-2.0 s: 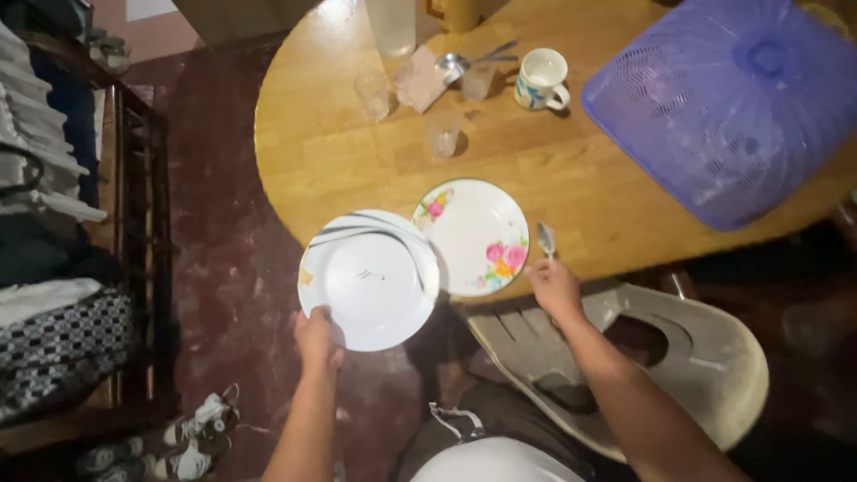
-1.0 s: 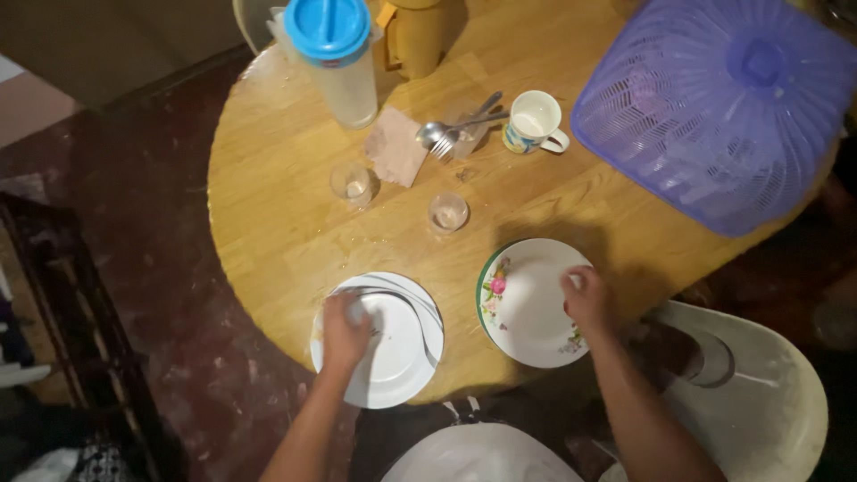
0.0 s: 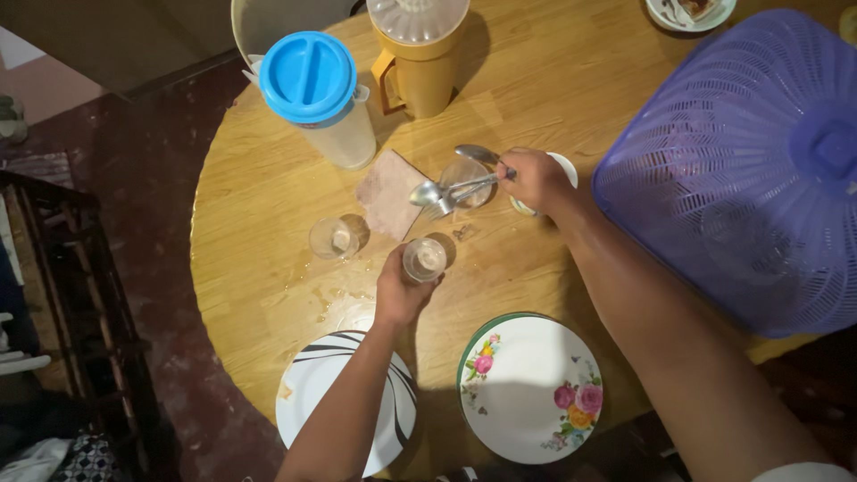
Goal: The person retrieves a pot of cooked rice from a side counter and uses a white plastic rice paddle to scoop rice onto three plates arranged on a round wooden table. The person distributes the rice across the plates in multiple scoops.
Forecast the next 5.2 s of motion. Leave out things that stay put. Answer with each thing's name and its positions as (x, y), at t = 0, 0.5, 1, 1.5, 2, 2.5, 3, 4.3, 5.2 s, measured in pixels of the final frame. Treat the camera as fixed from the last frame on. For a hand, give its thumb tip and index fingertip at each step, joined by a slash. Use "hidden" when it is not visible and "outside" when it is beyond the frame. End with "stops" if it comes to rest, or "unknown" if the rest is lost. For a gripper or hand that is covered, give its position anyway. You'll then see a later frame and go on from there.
metal spoon: (485, 157) (565, 157) (608, 172) (613, 176) (601, 170) (496, 160) (492, 137) (577, 132) (590, 211)
metal spoon and fork pair: (453, 190) (499, 182) (518, 176) (518, 171) (508, 177) (474, 182) (475, 183) (495, 142) (495, 142)
clear plastic cup: (424, 260) (423, 258) (421, 258) (420, 257) (418, 256) (421, 257) (420, 256) (455, 216) (460, 253)
left hand: (441, 278)/(413, 246) (438, 277)/(412, 245) (436, 277)/(411, 246) (435, 278)/(410, 245) (432, 276)/(407, 244) (435, 276)/(408, 243) (436, 274)/(411, 244) (470, 232)/(445, 204) (478, 267)/(447, 236)
right hand: (504, 180)/(504, 172) (544, 195)/(549, 187) (571, 194)/(571, 203) (572, 199)/(572, 208) (559, 198)/(558, 199) (499, 187)/(507, 182) (497, 180)/(506, 174) (556, 175)/(575, 170) (570, 241)/(574, 240)

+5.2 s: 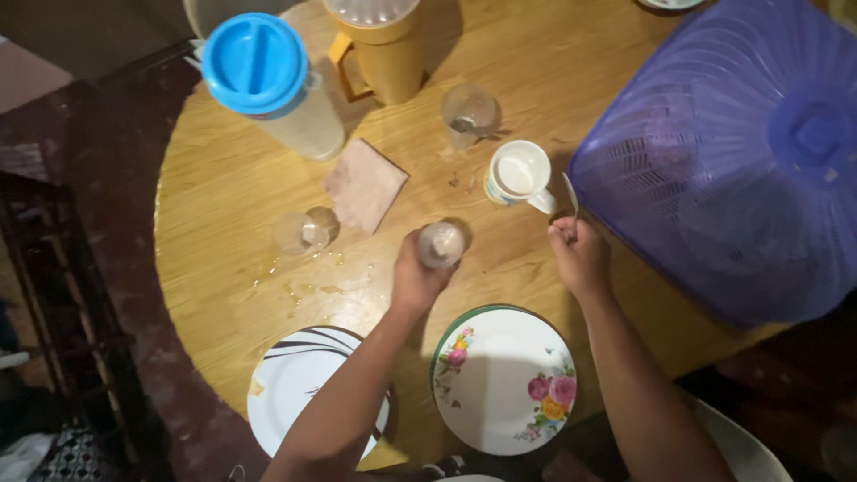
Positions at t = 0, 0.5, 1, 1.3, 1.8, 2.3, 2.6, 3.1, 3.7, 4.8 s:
floral plate: (505, 382) (505, 382) (505, 382) (505, 382) (503, 418) (414, 382) (264, 311) (235, 265) (203, 266) (203, 266)
metal spoon: (572, 201) (551, 238) (543, 242) (547, 301) (557, 425) (537, 473) (514, 443) (506, 452) outside outside
clear plastic cup: (441, 245) (417, 250) stops
clear plastic cup: (300, 233) (300, 233) (379, 175) stops
left hand: (459, 259)/(427, 227) (330, 265)/(282, 247) (388, 195)/(357, 168) (350, 254)/(340, 246) (449, 412)/(431, 389) (346, 386)/(340, 363) (249, 346)/(244, 340) (220, 302)/(214, 294) (486, 433)/(499, 425) outside
right hand: (554, 231)/(558, 230) (538, 265)/(541, 262) (539, 275)/(543, 266) (552, 318)/(550, 313) (558, 396)/(562, 384) (537, 412)/(541, 400) (528, 398)/(531, 387) (529, 407)/(533, 390) outside outside

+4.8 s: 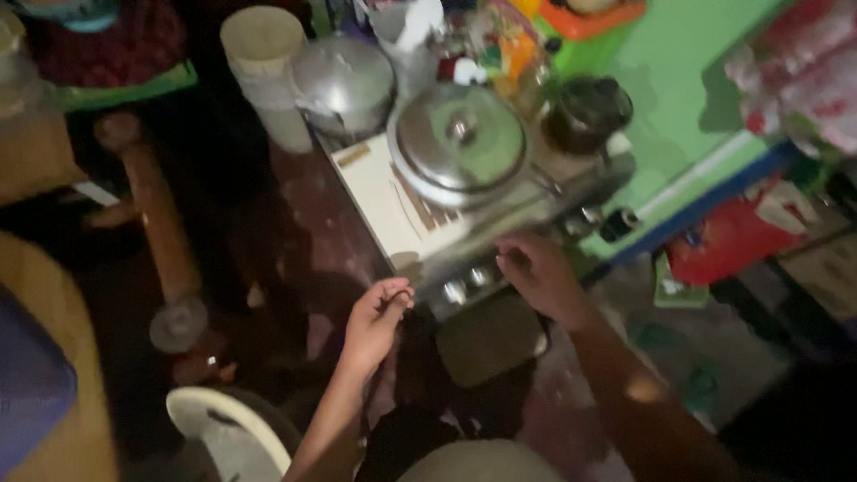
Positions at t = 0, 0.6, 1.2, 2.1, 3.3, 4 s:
metal pot lid with knob: (459, 137) (486, 117) (570, 137) (399, 239) hidden hidden
metal pot of rice: (459, 158) (459, 158) (456, 172) (262, 446) outside outside
left hand: (403, 297)/(408, 285) (397, 234)/(397, 226) (413, 211)/(385, 174) outside outside outside
right hand: (504, 261)/(502, 244) (506, 118)/(510, 86) (592, 125)/(588, 112) (391, 249)/(384, 219) outside outside

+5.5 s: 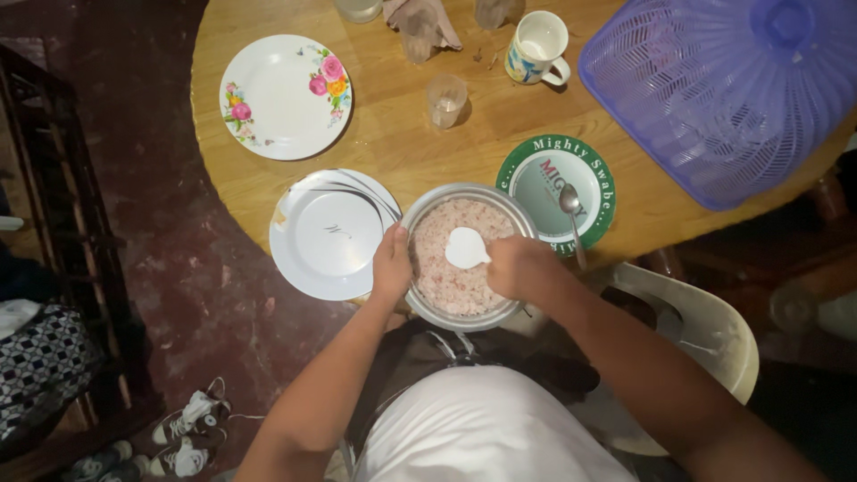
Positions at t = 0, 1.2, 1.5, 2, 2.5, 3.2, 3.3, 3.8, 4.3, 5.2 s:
metal spoon: (573, 218) (573, 218) (573, 218) (573, 218) (573, 218) (573, 218) (573, 218) (558, 240) (584, 192) (577, 195)
metal pot of rice: (467, 257) (463, 259) (458, 262) (461, 261) (456, 262) stops
white plastic rice paddle: (471, 249) (449, 259) (445, 262) (452, 268) (525, 233) (568, 201) (580, 203) (572, 221) (613, 191) (462, 245)
right hand: (495, 264)/(497, 260) (451, 267)/(458, 263) (451, 267)/(457, 268) (462, 272)/(467, 273) (555, 256)/(554, 255) (580, 206)/(596, 203) (594, 214)/(614, 210) (557, 254)/(569, 257) (590, 231)/(605, 233) (481, 254)/(487, 260)

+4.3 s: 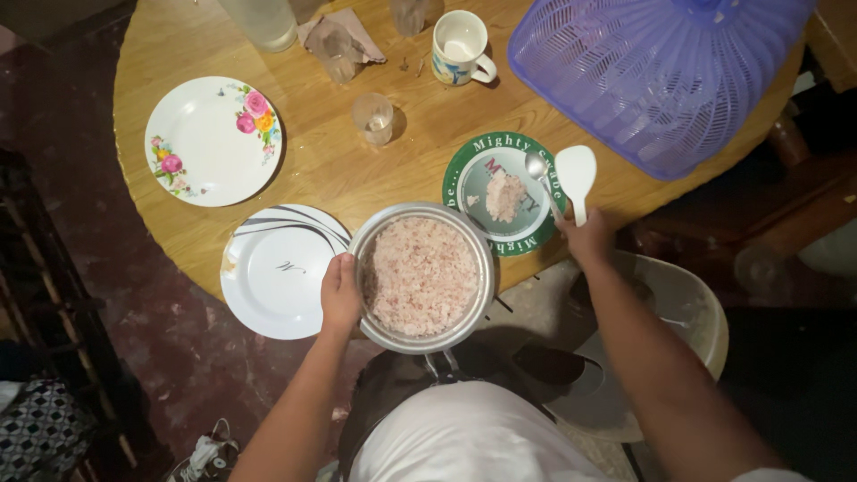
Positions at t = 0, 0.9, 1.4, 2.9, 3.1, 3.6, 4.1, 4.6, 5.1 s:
metal pot of rice: (422, 277) (415, 278) (400, 279) (422, 281) (426, 279) (420, 278) stops
white plastic rice paddle: (577, 178) (413, 263) hidden (424, 282) (412, 290) (405, 279) (495, 221) (541, 194) (542, 207)
left hand: (347, 258)/(358, 257) (350, 254)/(357, 238) (335, 249)/(342, 231) (354, 255)/(359, 245) (347, 262)/(358, 247) stops
right hand: (557, 223)/(573, 222) (436, 272)/(445, 276) (384, 254)/(388, 253) (440, 289)/(459, 287) (427, 292)/(445, 288) (421, 286)/(429, 282) (514, 232)/(520, 234) (550, 212)/(566, 216) (568, 242)/(565, 230)

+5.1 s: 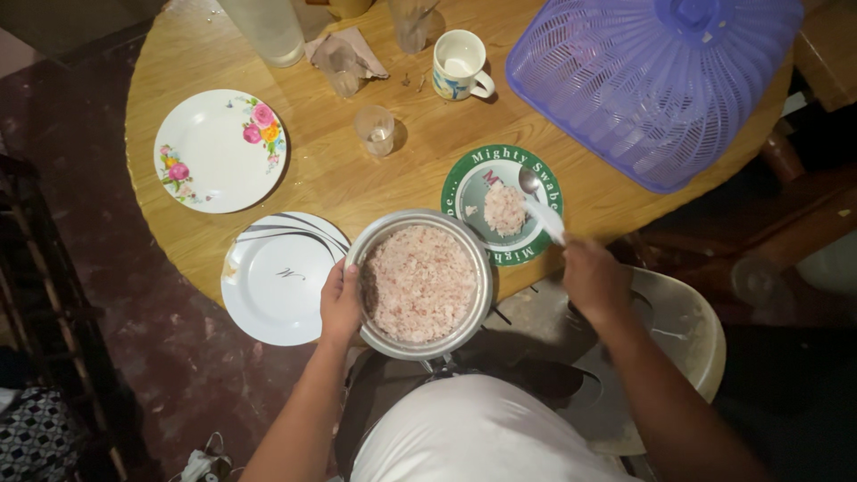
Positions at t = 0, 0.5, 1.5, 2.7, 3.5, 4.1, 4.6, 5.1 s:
white plastic rice paddle: (544, 218) (526, 220) (550, 205) (525, 221) (525, 211) (534, 201) (519, 207) (495, 209)
right hand: (568, 252)/(565, 241) (544, 240)/(545, 237) (574, 231)/(567, 216) (547, 238)/(545, 233) (545, 233)/(545, 232) (554, 222)/(551, 215) (539, 223)/(537, 225) (520, 225)/(515, 227)

